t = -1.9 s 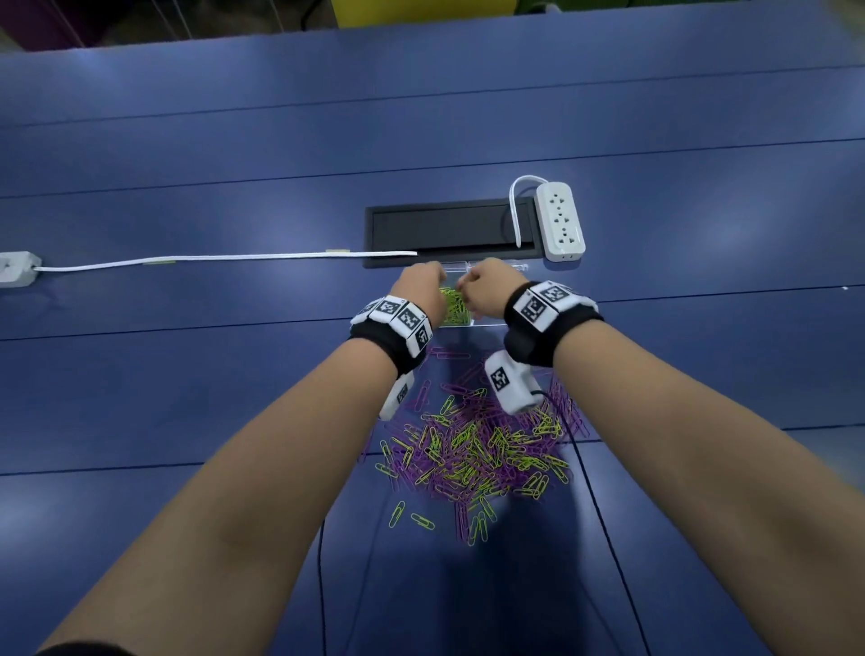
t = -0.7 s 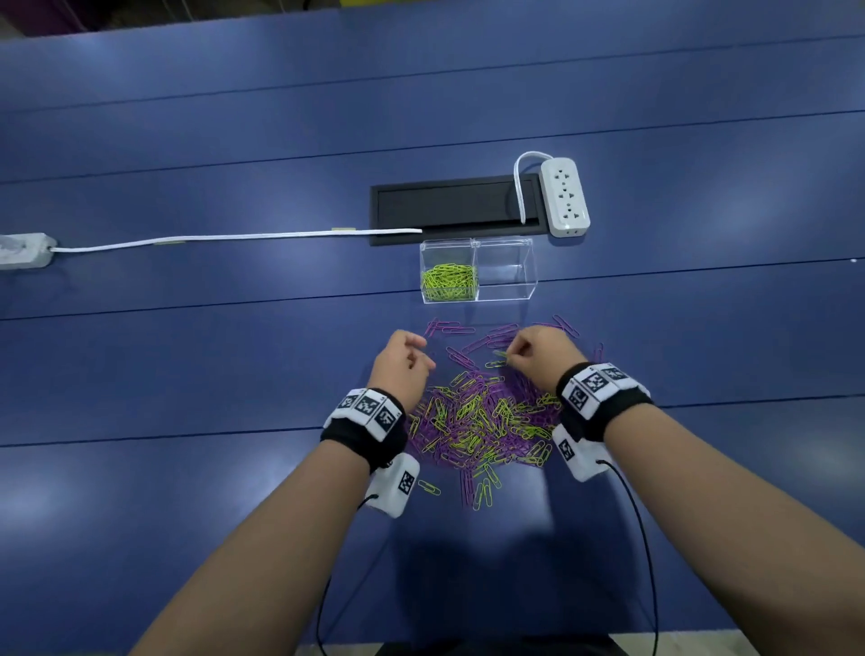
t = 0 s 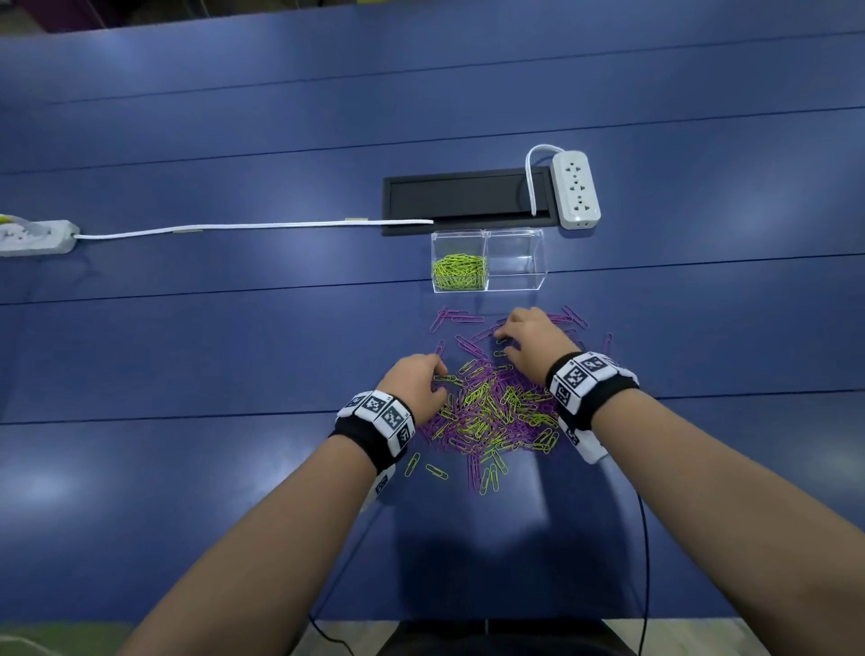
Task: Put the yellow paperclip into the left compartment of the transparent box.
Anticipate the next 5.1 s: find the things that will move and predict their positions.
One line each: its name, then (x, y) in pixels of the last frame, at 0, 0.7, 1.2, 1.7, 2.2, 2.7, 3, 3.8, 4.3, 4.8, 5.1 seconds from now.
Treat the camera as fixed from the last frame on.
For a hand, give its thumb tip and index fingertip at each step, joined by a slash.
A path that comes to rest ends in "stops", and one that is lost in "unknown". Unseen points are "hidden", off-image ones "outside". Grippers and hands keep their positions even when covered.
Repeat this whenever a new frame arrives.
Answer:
left hand: (444, 382)/(444, 370) (456, 380)/(448, 371) (439, 363)/(441, 359) (457, 348)/(452, 363) (449, 366)/(445, 372) (456, 356)/(443, 355) (470, 357)/(454, 343) (442, 297)/(441, 310) (457, 260)/(467, 256) (445, 373)/(447, 368) (465, 395)/(460, 386)
right hand: (507, 342)/(495, 332) (520, 329)/(511, 335) (512, 341)/(525, 361) (490, 331)/(495, 343) (512, 337)/(515, 342) (505, 363)/(508, 361) (515, 350)/(517, 354) (511, 375)/(507, 377) (487, 367)/(489, 364) (477, 363)/(479, 358) (466, 260)/(459, 254)

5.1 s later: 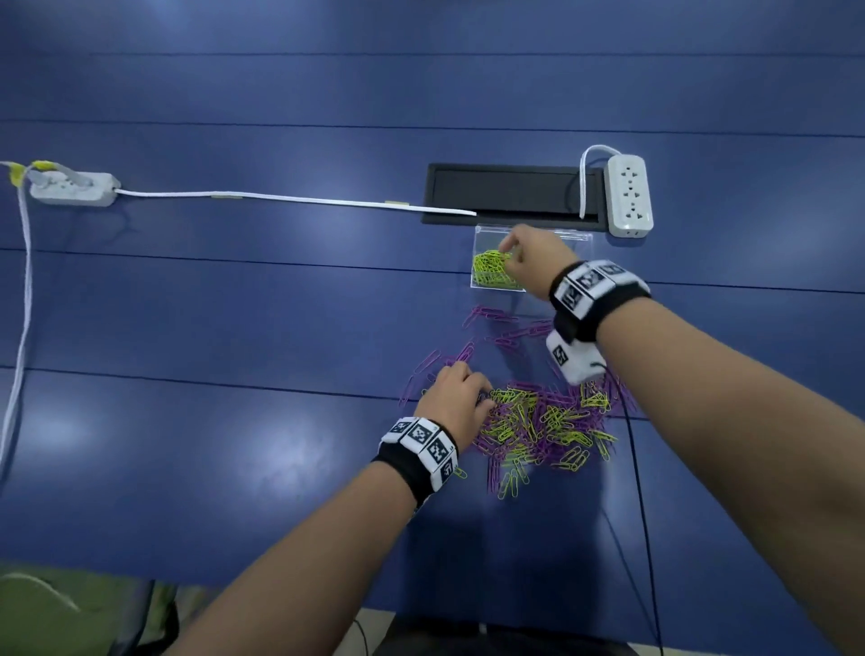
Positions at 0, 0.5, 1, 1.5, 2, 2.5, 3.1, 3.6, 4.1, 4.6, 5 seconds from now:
small bunch of yellow paperclips: hidden hidden hidden hidden hidden hidden hidden hidden hidden (546, 340) (502, 241)
left hand: (493, 396)/(488, 387) (477, 368)/(482, 363) (570, 404)/(589, 377) (573, 371)/(581, 363) (559, 372)/(561, 365) (555, 367)/(558, 364) (587, 385)/(582, 378) (557, 374)/(556, 374) (548, 360)/(547, 362) (537, 338)/(538, 341) (508, 246)/(514, 243)
right hand: (511, 258)/(504, 251) (578, 257)/(561, 259) (620, 378)/(619, 373) (635, 386)/(641, 380) (668, 375)/(662, 373) (642, 381)/(646, 402) (627, 360)/(617, 354) (647, 359)/(650, 356) (620, 374)/(618, 377) (603, 353)/(599, 367) (584, 367)/(589, 379)

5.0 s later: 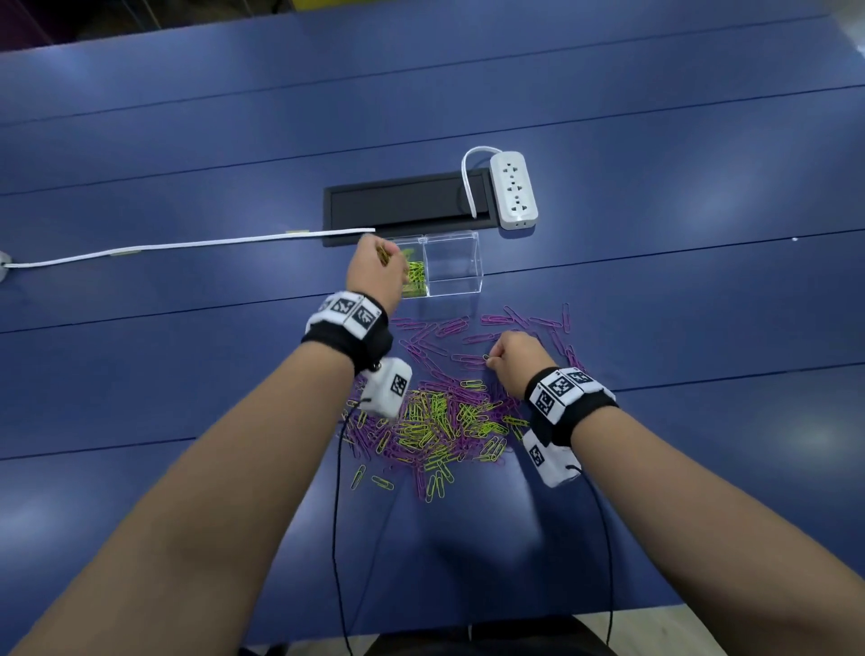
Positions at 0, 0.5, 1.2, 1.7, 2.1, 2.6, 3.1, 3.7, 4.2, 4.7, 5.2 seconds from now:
yellow paperclip: (487, 358) (464, 294) hidden hidden hidden hidden hidden hidden hidden hidden hidden
yellow paperclip: hidden hidden hidden (519, 382) (514, 373) (542, 340) hidden hidden hidden hidden hidden
yellow paperclip: hidden hidden hidden hidden hidden (508, 382) (508, 382) (508, 382) (508, 382) (506, 371) (537, 365)
left hand: (393, 258)/(396, 254) (394, 256)/(393, 254) (459, 377)/(469, 380) (476, 377)/(474, 370) (456, 367)/(460, 356) (436, 345)/(432, 336) (417, 349)/(426, 348) (438, 348)/(431, 348) (438, 337)/(452, 343) (474, 363)/(472, 359) (458, 344)/(456, 351)
right hand: (492, 359)/(500, 369) (464, 285)/(465, 283) (435, 259)/(421, 255) (524, 387)/(523, 378) (524, 372)/(526, 365) (553, 350)/(535, 337) (491, 367)/(485, 367) (477, 363)/(480, 358) (523, 347)/(523, 343) (518, 370)/(517, 376) (544, 370)/(536, 355)

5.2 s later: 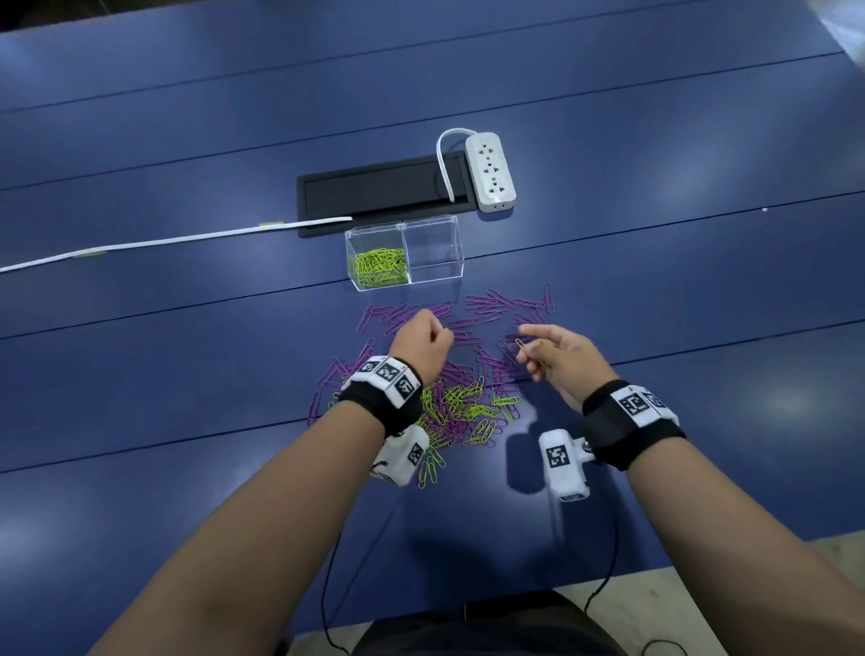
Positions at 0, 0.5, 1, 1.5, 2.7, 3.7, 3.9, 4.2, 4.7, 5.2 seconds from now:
yellow paperclip: hidden hidden (499, 401) (501, 403) (465, 342) hidden hidden hidden hidden hidden
left hand: (442, 330)/(441, 336) (450, 377)/(463, 383) (462, 399)/(457, 389) (470, 400)/(463, 389) (378, 252)/(377, 249) (454, 379)/(448, 372) (453, 381)/(445, 371) (445, 390)/(439, 377) (442, 372)/(437, 377) (412, 373)/(430, 377)
right hand: (529, 350)/(520, 335) (504, 402)/(501, 394) (526, 373)/(524, 376) (506, 396)/(520, 403) (466, 343)/(465, 344) (476, 323)/(476, 331) (525, 399)/(525, 405) (530, 408)/(529, 412) (491, 396)/(496, 393) (501, 384)/(483, 390)

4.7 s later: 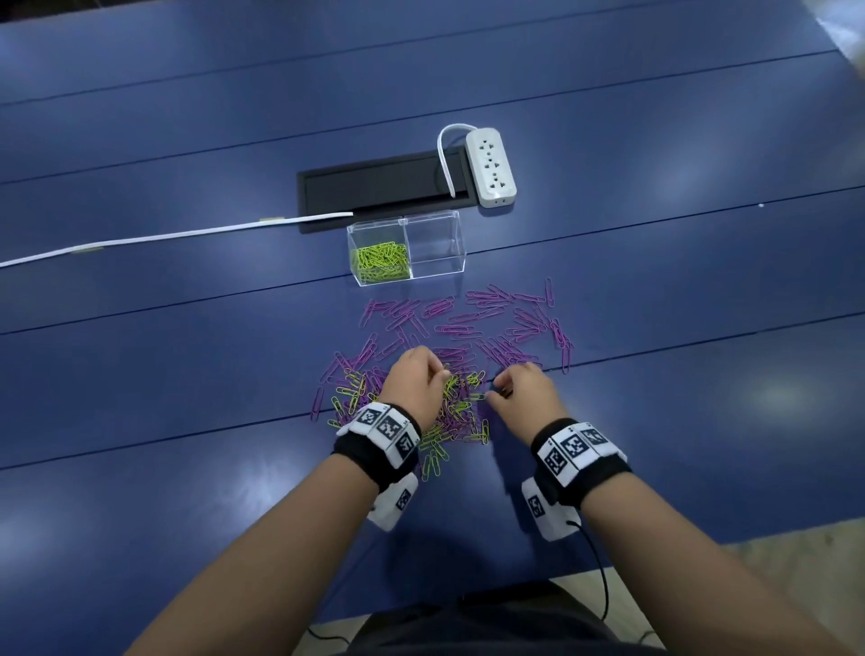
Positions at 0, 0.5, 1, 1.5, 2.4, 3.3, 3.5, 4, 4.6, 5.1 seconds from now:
left hand: (445, 366)/(440, 371) (415, 367)/(433, 371) (450, 382)/(442, 380) (422, 361)/(421, 366) (425, 373)/(436, 367) (440, 359)/(437, 368) (428, 355)/(429, 364) (422, 369)/(441, 359) (457, 360)/(442, 357) (427, 331)/(423, 344)
right hand: (493, 390)/(498, 386) (503, 378)/(486, 384) (473, 380)/(473, 374) (503, 370)/(511, 377) (486, 385)/(488, 381) (508, 365)/(494, 353) (508, 363)/(495, 356) (476, 359)/(477, 357) (474, 359)/(478, 358) (483, 356)/(487, 359)

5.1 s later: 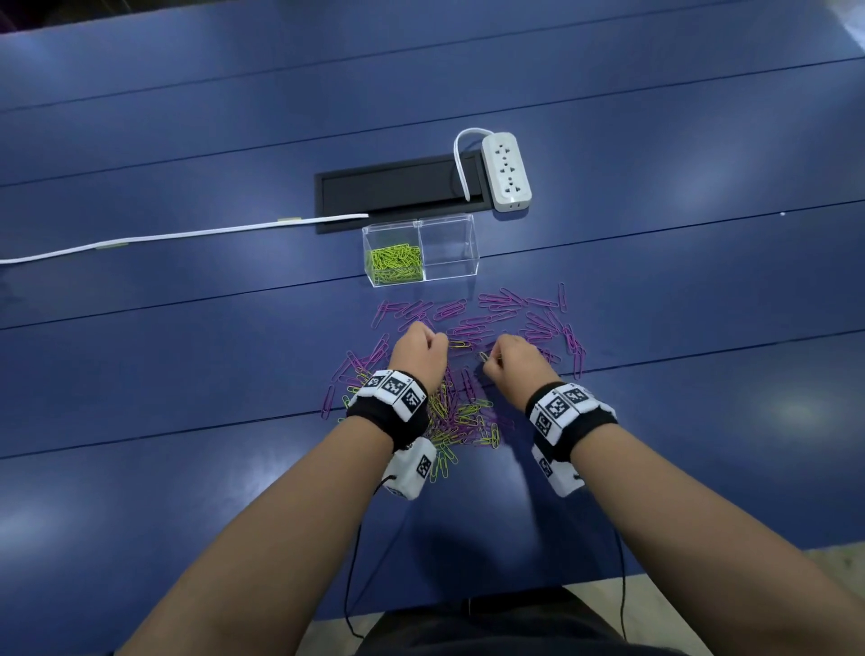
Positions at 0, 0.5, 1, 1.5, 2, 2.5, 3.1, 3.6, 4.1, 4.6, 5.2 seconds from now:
yellow paperclip: (461, 345) (461, 345) (461, 339) (451, 313) hidden hidden hidden hidden hidden hidden hidden
yellow paperclip: hidden (494, 434) (491, 436) (487, 408) (475, 322) hidden hidden hidden hidden hidden hidden
left hand: (438, 333)/(434, 346) (440, 332)/(457, 337) (454, 339)/(450, 341) (449, 321)/(439, 323) (390, 244)/(384, 243) (356, 248)/(369, 237) (446, 377)/(447, 373) (426, 391)/(436, 377) (434, 365)/(432, 365) (424, 377)/(420, 370) (426, 363)/(424, 360)
right hand: (493, 360)/(497, 363) (520, 381)/(500, 381) (494, 433)/(510, 439) (493, 410)/(503, 411) (489, 323)/(475, 322) (411, 230)/(409, 243) (447, 280)/(434, 286) (512, 361)/(491, 355) (492, 390)/(489, 393) (479, 355)/(475, 363) (451, 351)/(458, 355)

